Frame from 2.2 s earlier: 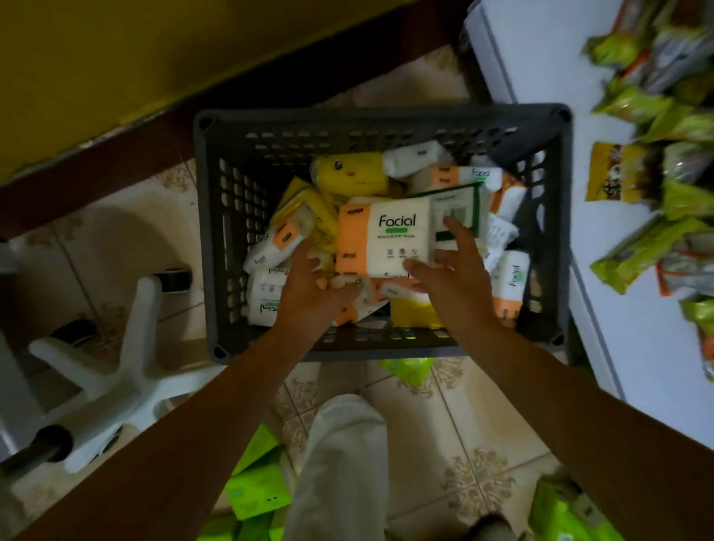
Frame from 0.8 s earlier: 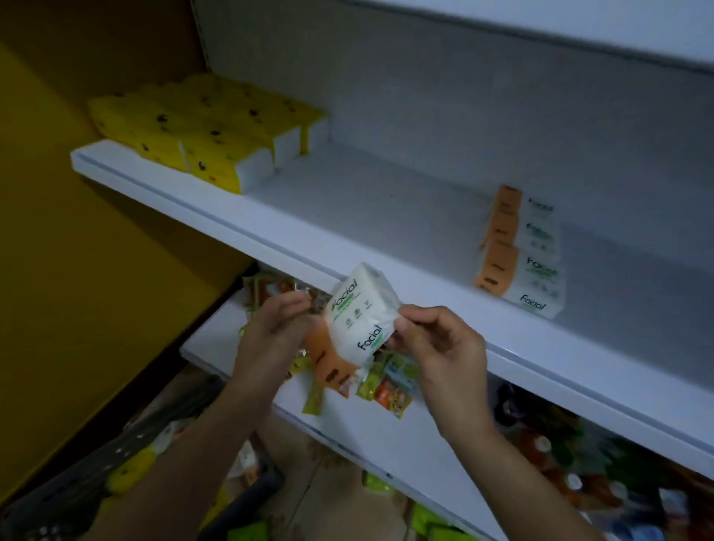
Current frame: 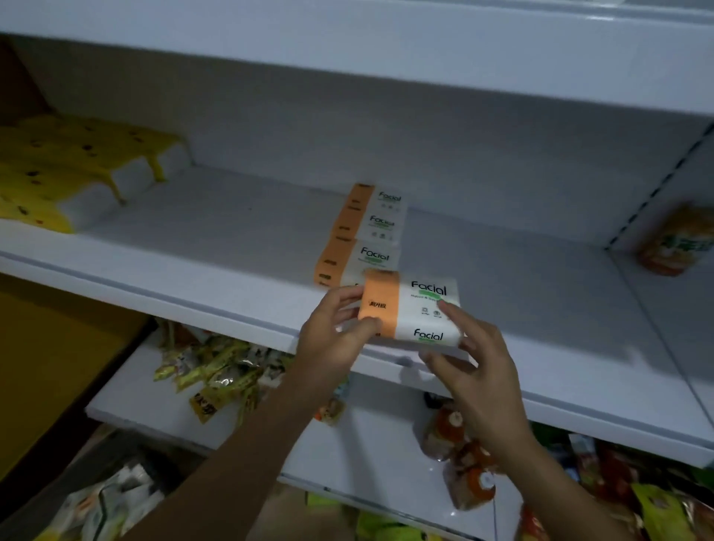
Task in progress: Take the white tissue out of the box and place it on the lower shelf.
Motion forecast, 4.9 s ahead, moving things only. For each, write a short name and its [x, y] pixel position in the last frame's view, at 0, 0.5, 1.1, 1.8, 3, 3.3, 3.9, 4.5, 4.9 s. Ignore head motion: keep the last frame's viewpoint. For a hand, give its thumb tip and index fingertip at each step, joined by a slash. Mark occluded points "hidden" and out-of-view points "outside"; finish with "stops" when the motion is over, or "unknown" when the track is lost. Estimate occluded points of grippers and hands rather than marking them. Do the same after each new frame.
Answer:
white and orange Facial tissue pack: [409, 308] [447, 244] [435, 218] hidden hidden hidden hidden hidden [436, 215]
white and orange Facial tissue pack: hidden hidden hidden hidden outside outside outside [103, 361] [110, 273]
left hand: [378, 318]/[371, 288] [354, 290]/[353, 274] [367, 284]/[357, 270] outside outside outside outside [18, 413]/[45, 401] [8, 314]/[24, 300]
right hand: [427, 354]/[441, 300] [464, 259]/[471, 244] [461, 244]/[475, 223] [124, 361]/[121, 343] outside outside/[131, 539] outside [90, 399]/[127, 339] [98, 323]/[143, 247]

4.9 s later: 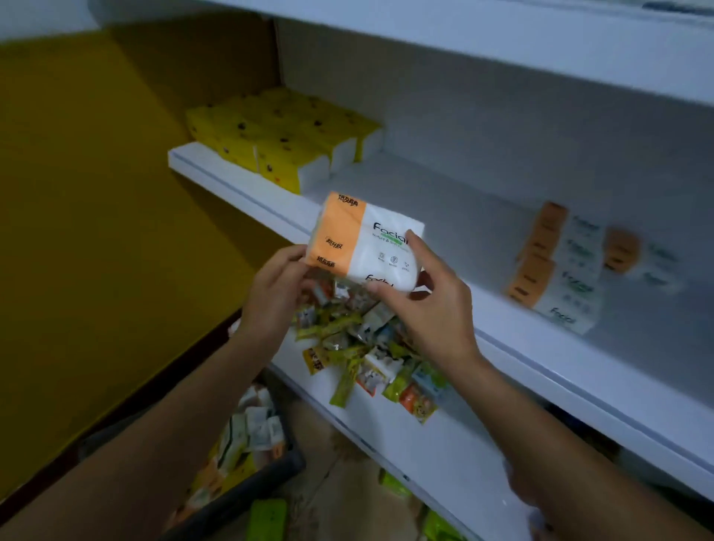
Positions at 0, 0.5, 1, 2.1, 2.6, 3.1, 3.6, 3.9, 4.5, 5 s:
white and orange Facial tissue pack: [366, 242] [692, 320] [667, 304] hidden hidden hidden hidden hidden hidden [660, 295]
white and orange Facial tissue pack: [278, 434] [278, 434] [278, 434] [278, 434] [278, 434] [275, 436] [247, 429] [234, 415] [337, 367] [476, 378]
left hand: [307, 257]/[322, 249] [524, 310]/[534, 298] [524, 303]/[526, 294] [219, 379]/[222, 367] [170, 460]/[172, 455] [198, 473]/[200, 465] [204, 456]/[205, 451] [224, 420]/[216, 407] [307, 362]/[314, 363] [445, 330]/[438, 305]
right hand: [369, 284]/[407, 229] [670, 351]/outside [652, 323]/[676, 300] [336, 310]/[340, 272] [257, 429]/[266, 418] [263, 454]/[282, 437] [247, 436]/[256, 428] [242, 418]/[237, 410] [344, 383]/[357, 371] [481, 353]/[513, 311]

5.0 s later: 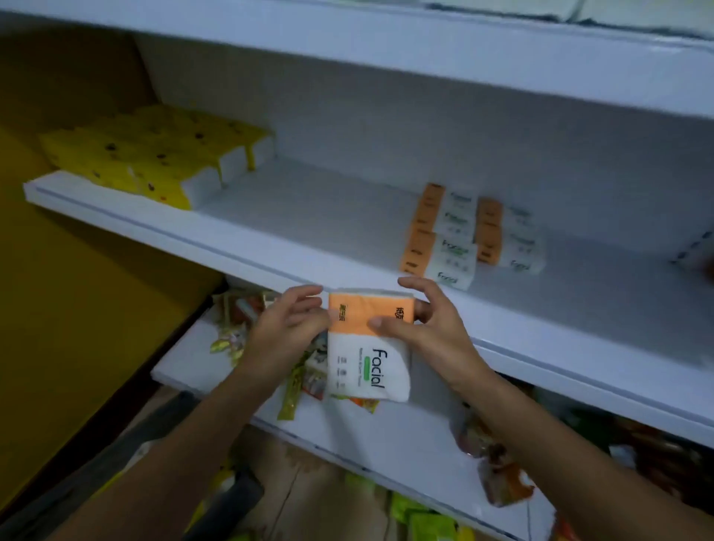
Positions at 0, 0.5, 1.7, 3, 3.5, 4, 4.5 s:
white and orange Facial tissue pack: [370, 345] [507, 305] [521, 277] hidden hidden hidden hidden
yellow and green tissue pack: hidden hidden hidden [124, 523] [102, 497] outside hidden
left hand: [335, 308]/[327, 287] [474, 297]/[461, 285] [288, 295]/[287, 285] unknown
right hand: [368, 320]/[391, 278] [512, 352]/[575, 290] [419, 235]/[427, 207] [132, 532]/[140, 503] [110, 491]/[117, 454] outside outside

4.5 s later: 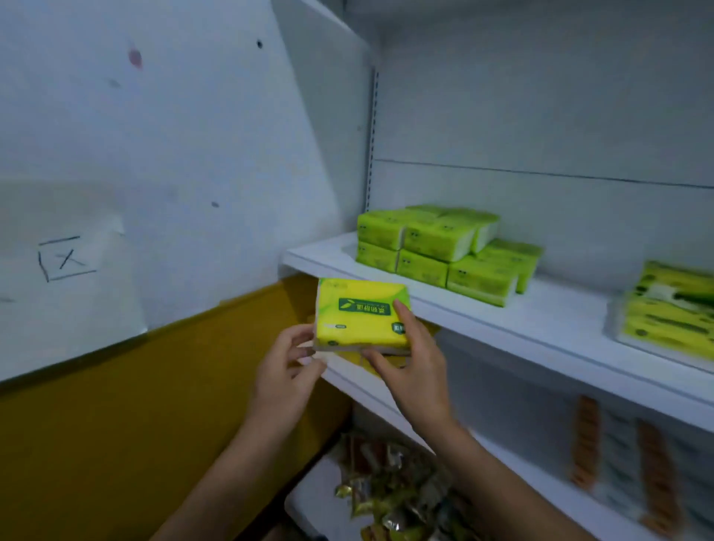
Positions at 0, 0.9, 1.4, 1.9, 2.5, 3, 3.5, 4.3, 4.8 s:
yellow and green tissue pack: [361, 315] outside [689, 296] [705, 300] stops
white and orange Facial tissue pack: outside outside outside outside outside outside outside [337, 484] [502, 464]
left hand: [335, 358]/[324, 330] [640, 315]/[639, 297] [628, 329]/[625, 307] [556, 297]/[548, 281] [245, 477]/[240, 464] outside outside [327, 508]/[313, 478] [464, 484]/[456, 445]
right hand: [362, 352]/[393, 298] outside [699, 306]/outside [615, 254]/[637, 221] [306, 437]/[307, 407] outside outside [341, 512]/[355, 464] [501, 497]/[531, 454]

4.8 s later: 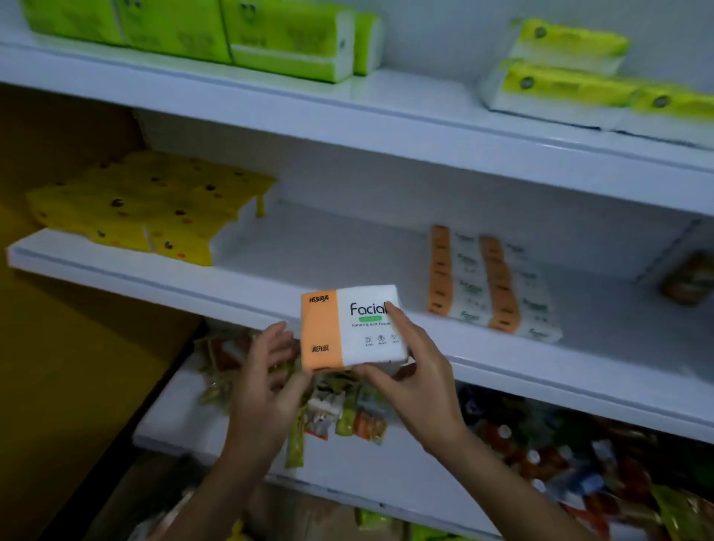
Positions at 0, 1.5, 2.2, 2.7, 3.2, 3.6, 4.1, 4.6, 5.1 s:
white and orange Facial tissue pack: [353, 327] [565, 266] stops
white and orange Facial tissue pack: hidden hidden hidden hidden outside [194, 537] outside [193, 462] [333, 464]
left hand: [309, 367]/[292, 321] [487, 311]/[452, 284] [381, 355]/[360, 326] outside outside outside outside [182, 497]/[153, 462] [283, 458]/[306, 405]
right hand: [358, 366]/[390, 300] [565, 280]/[589, 254] [454, 273]/[464, 234] [226, 441]/[231, 405] outside [193, 540]/[211, 519] outside/[194, 518] [217, 481]/[219, 432] [348, 425]/[321, 352]

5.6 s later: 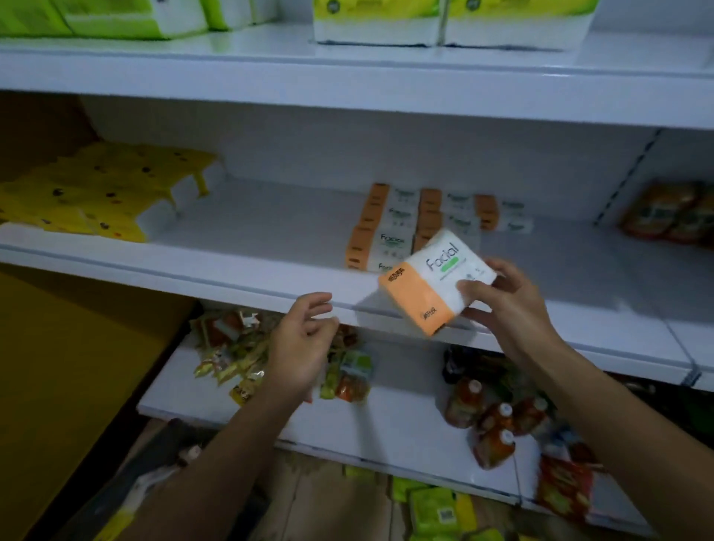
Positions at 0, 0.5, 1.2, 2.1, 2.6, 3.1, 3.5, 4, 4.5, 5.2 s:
white and orange Facial tissue pack: [438, 281] [525, 241] [515, 233] hidden hidden hidden hidden hidden hidden [524, 222]
white and orange Facial tissue pack: [160, 484] [160, 484] [160, 484] [160, 484] [160, 484] [151, 500] [86, 481] [20, 430] [95, 319] [540, 257]
left hand: [333, 316]/[335, 293] [435, 280]/[428, 264] [424, 282]/[419, 261] outside outside outside [91, 504]/[79, 491] [26, 438]/[28, 423] [115, 345]/[92, 305] [427, 284]/[420, 256]
right hand: [460, 285]/[468, 263] [527, 248]/[541, 245] [521, 238]/[549, 213] [152, 472]/[163, 448] [180, 493]/[181, 492] [161, 501]/[182, 484] [127, 447]/[124, 464] [59, 407]/[55, 396] [134, 320]/[144, 299] [550, 284]/[563, 259]

